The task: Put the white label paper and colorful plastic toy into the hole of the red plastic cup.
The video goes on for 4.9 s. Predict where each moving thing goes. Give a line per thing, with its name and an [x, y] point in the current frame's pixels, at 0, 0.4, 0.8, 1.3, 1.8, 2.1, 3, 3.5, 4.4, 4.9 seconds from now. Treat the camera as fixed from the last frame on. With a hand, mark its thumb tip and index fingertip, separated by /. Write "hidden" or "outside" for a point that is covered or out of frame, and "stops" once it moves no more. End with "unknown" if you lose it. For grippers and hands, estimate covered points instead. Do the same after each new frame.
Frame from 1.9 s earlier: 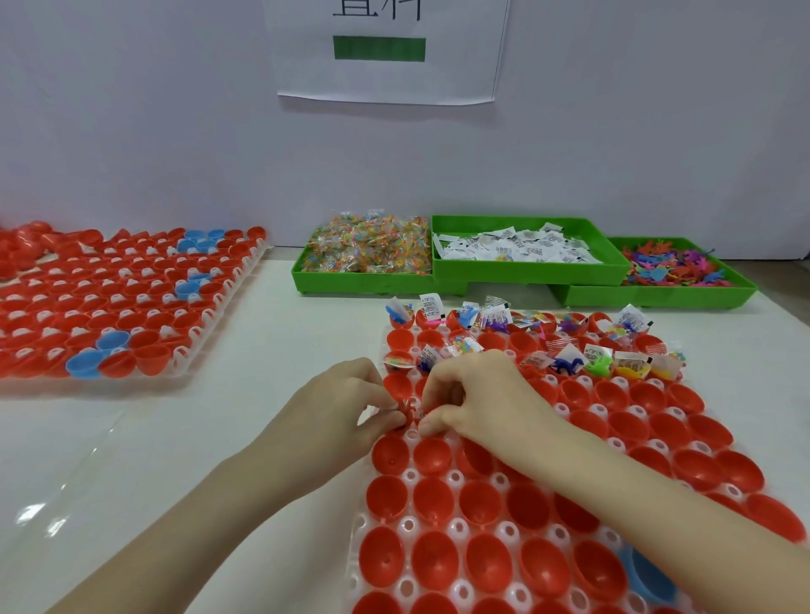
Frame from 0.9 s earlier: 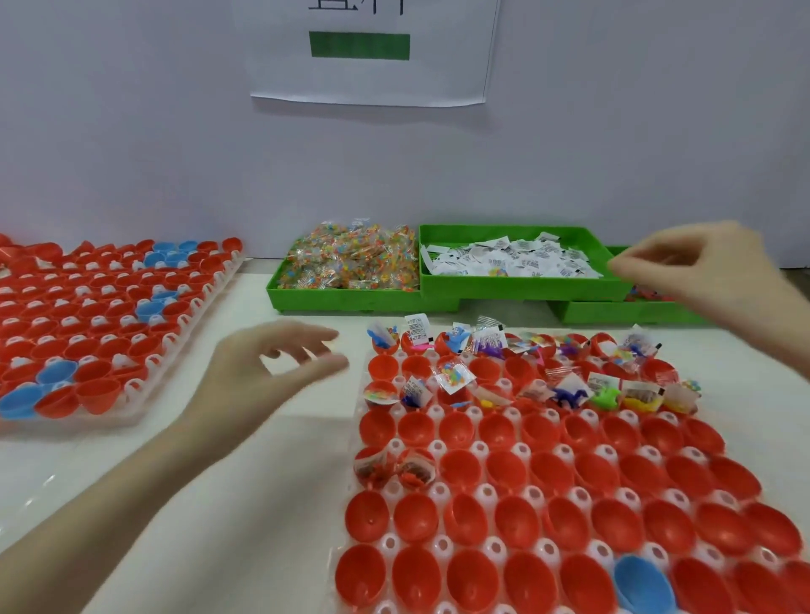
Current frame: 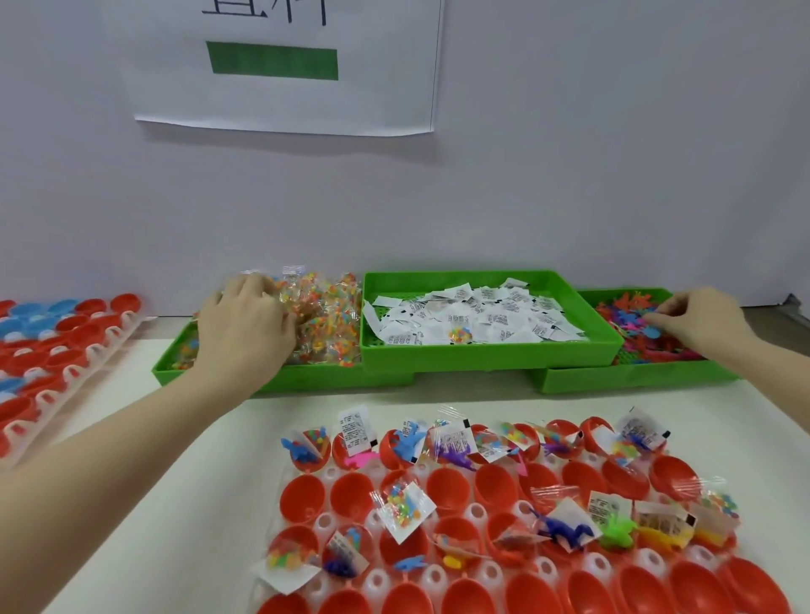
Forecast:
white label paper: hidden hidden hidden [527, 307] [549, 263] [494, 299] outside outside outside outside
red plastic toy: hidden hidden [680, 249] hidden hidden hidden outside outside hidden hidden
left hand: [291, 303]/[277, 311] [302, 295]/[290, 310] [274, 294]/[273, 297] [271, 290]/[272, 290] [291, 294]/[291, 294] [414, 325]/[428, 332] [343, 608]/outside outside outside outside
right hand: [644, 315]/[655, 322] [634, 320]/[645, 317] [678, 250]/[663, 247] [504, 326]/[523, 306] [543, 257]/[575, 294] [473, 304]/[488, 374] [488, 562]/[429, 515] outside outside outside

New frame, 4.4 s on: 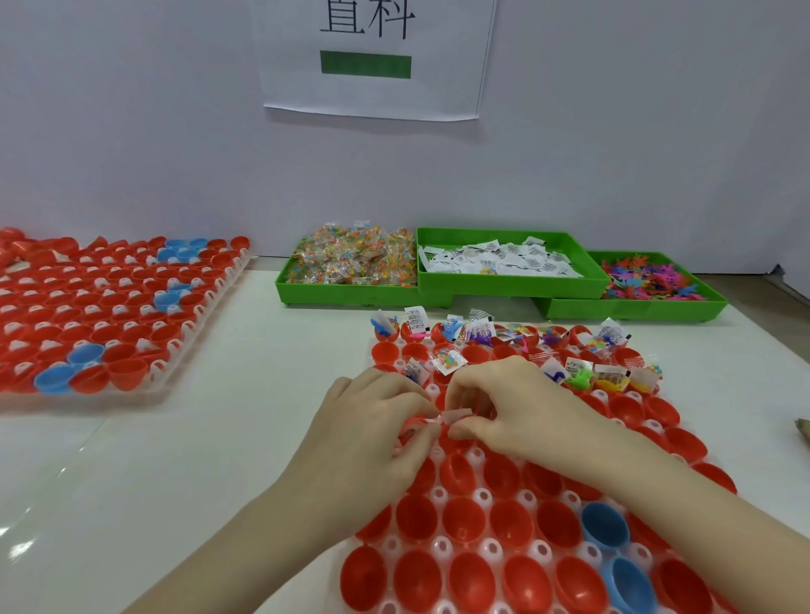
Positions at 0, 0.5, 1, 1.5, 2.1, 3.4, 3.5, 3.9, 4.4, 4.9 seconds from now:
blue plastic toy: hidden hidden hidden hidden hidden [627, 284] [627, 284] [630, 254] hidden hidden
left hand: [449, 418]/[451, 405] [458, 432]/[457, 422] [472, 418]/[460, 416] [456, 430]/[446, 441] [451, 372]/[433, 383] [358, 256]/[344, 262] [356, 256]/[345, 263] [346, 249]/[340, 265] [375, 267]/[347, 269] [361, 269]/[347, 270]
right hand: [438, 425]/[438, 414] [452, 419]/[428, 407] [447, 434]/[433, 396] [442, 424]/[437, 404] [498, 392]/[484, 364] [630, 285]/[638, 293] [636, 280]/[641, 287] [636, 252]/[644, 242] [528, 255]/[559, 271] [543, 245]/[547, 251]

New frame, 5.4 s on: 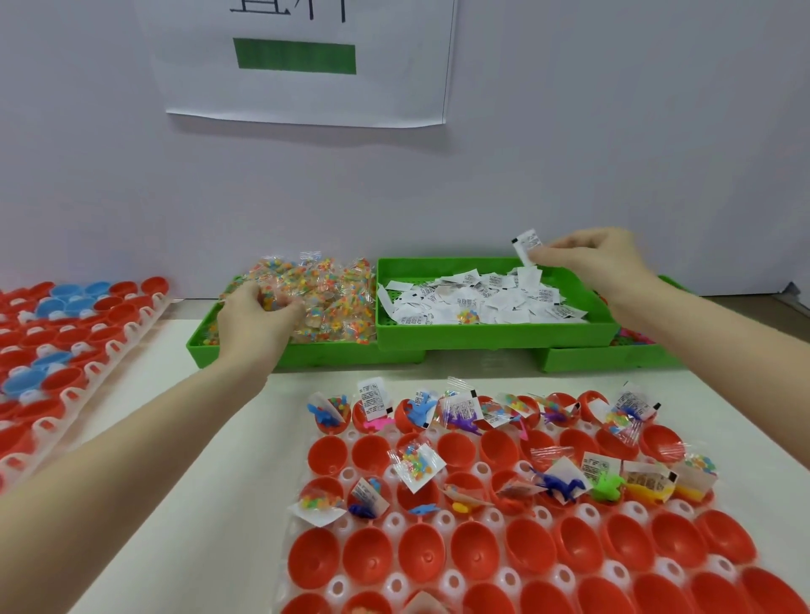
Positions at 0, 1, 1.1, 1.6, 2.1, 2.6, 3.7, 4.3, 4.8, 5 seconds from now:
blue plastic toy: hidden [594, 330] [625, 368] [725, 613] hidden hidden outside outside outside outside
white label paper: [526, 247] [509, 326] [520, 356] [566, 595] hidden hidden outside outside outside outside
clear packet of colorful candy: [277, 299] hidden hidden hidden hidden hidden hidden hidden hidden outside
left hand: [301, 301]/[293, 301] [463, 327]/[471, 359] [512, 357]/[535, 382] [544, 475]/[585, 517] outside unknown
right hand: [521, 252]/[530, 254] [508, 334]/[499, 339] [530, 380]/[513, 381] [595, 509]/[542, 448] unknown

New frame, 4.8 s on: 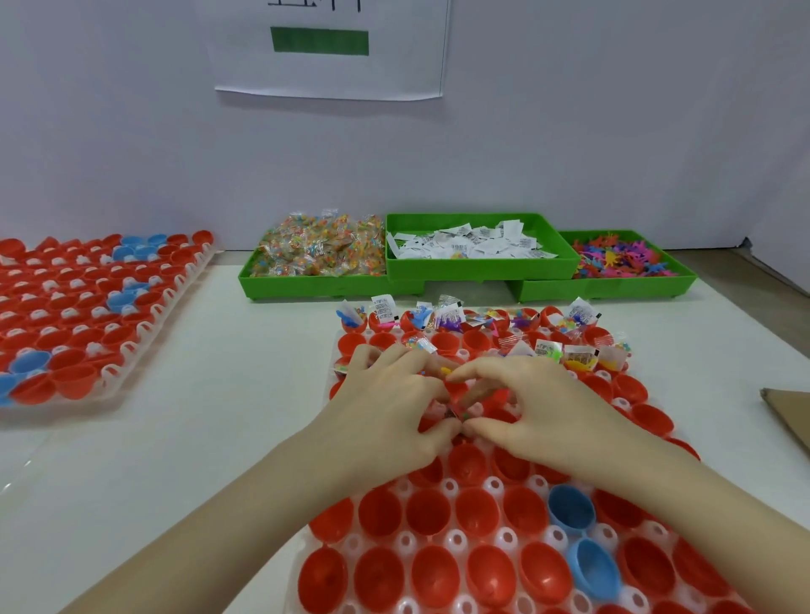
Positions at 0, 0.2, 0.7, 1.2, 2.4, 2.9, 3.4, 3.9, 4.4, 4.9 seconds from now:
pink plastic toy: hidden hidden hidden [648, 246] hidden [563, 295] [550, 291] [548, 289] [547, 303] [531, 290]
white label paper: hidden hidden hidden hidden [503, 213] [492, 283] [489, 295] [495, 293] [529, 320] [510, 298]
left hand: [473, 406]/[468, 380] [447, 344]/[441, 341] [338, 257]/[322, 271] [309, 232]/[302, 240] [383, 210]/[392, 202] [510, 264]/[541, 240] [505, 280]/[494, 250] [508, 283]/[537, 257] [568, 300]/[583, 270] [539, 305]/[544, 234]
right hand: [448, 419]/[427, 371] [507, 347]/[499, 328] [588, 275]/[614, 255] [629, 238]/[635, 241] [492, 193]/[495, 199] [508, 251]/[497, 262] [573, 282]/[544, 250] [585, 283]/[537, 225] [552, 276]/[542, 228] [524, 297]/[508, 267]

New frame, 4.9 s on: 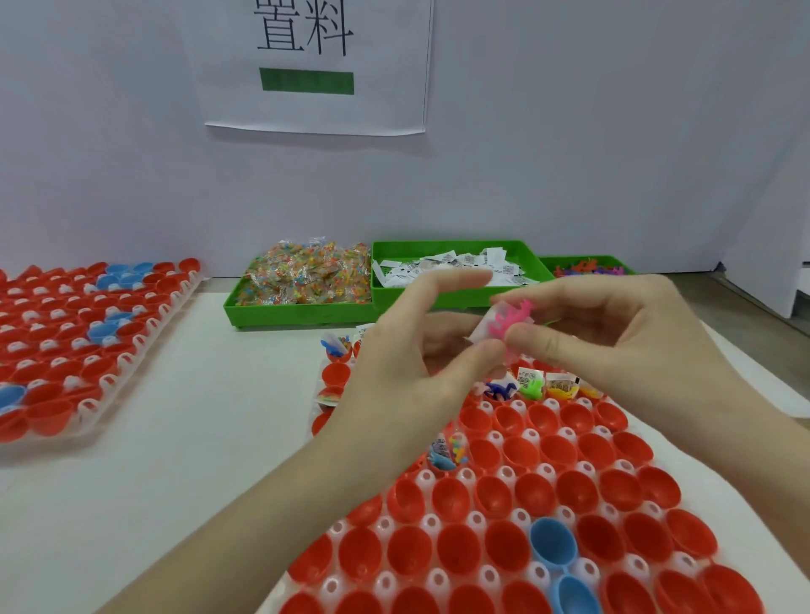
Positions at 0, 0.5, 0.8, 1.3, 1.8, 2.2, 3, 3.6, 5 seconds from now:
pink plastic toy: [511, 320] [500, 412] [485, 437] [482, 446] [484, 456] stops
white label paper: [491, 328] [496, 433] [477, 443] [477, 447] [489, 450] stops
white label paper: hidden hidden hidden hidden hidden hidden hidden [508, 268] [513, 319]
left hand: [511, 343]/[513, 276] [456, 409]/[459, 396] [469, 425]/[462, 415] [442, 397]/[442, 396] [295, 267]/[282, 275] [305, 285]/[291, 289] [299, 263]/[293, 249] [313, 249]/[303, 240] [518, 315]/[522, 306]
right hand: [494, 339]/[478, 309] [482, 417]/[486, 415] [466, 444]/[473, 433] [462, 455]/[462, 434] [577, 268]/[580, 269] [570, 297]/[579, 282] [570, 257]/[580, 228] [504, 274]/[526, 269] [486, 341]/[518, 342]

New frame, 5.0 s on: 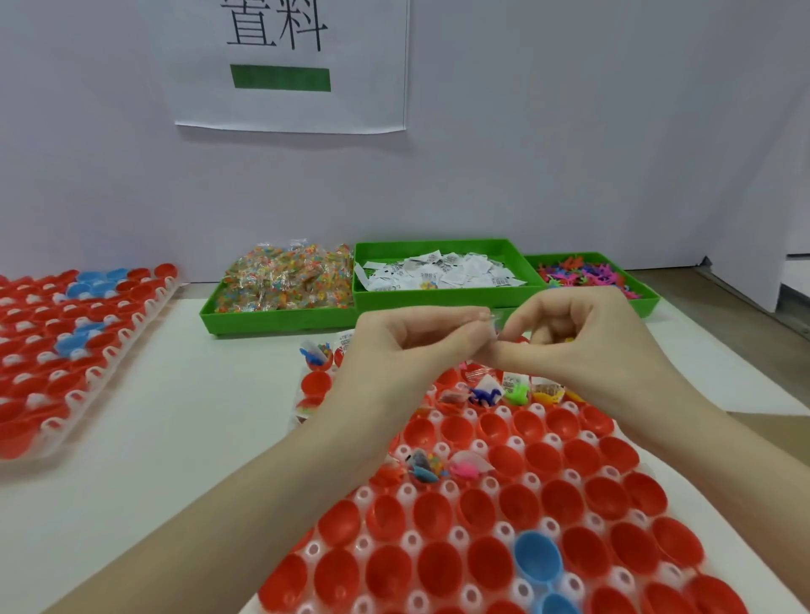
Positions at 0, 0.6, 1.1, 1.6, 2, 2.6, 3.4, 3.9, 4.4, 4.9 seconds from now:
yellow plastic toy: [568, 341] [553, 351] [537, 372] [515, 427] [503, 449] [506, 463] hidden hidden hidden [515, 474]
white label paper: [491, 329] [514, 386] [528, 396] [508, 433] [499, 445] [507, 454] hidden hidden hidden [516, 469]
white label paper: hidden hidden hidden hidden hidden hidden hidden hidden [488, 276] [478, 236]
left hand: [496, 325]/[501, 315] [521, 361]/[536, 357] [533, 372]/[549, 363] [495, 411]/[489, 401] [459, 399]/[484, 403] [322, 310]/[348, 306] [280, 287]/[270, 297] [274, 296]/[252, 306] [265, 254]/[250, 265] [308, 251]/[309, 251]
right hand: [463, 354]/[497, 353] [555, 392]/[521, 283] [525, 378]/[530, 314] [501, 432]/[519, 428] [482, 453]/[487, 451] [496, 477]/[486, 433] [547, 297]/[560, 294] [597, 256]/[595, 256] [469, 288]/[473, 282] [482, 231]/[483, 241]

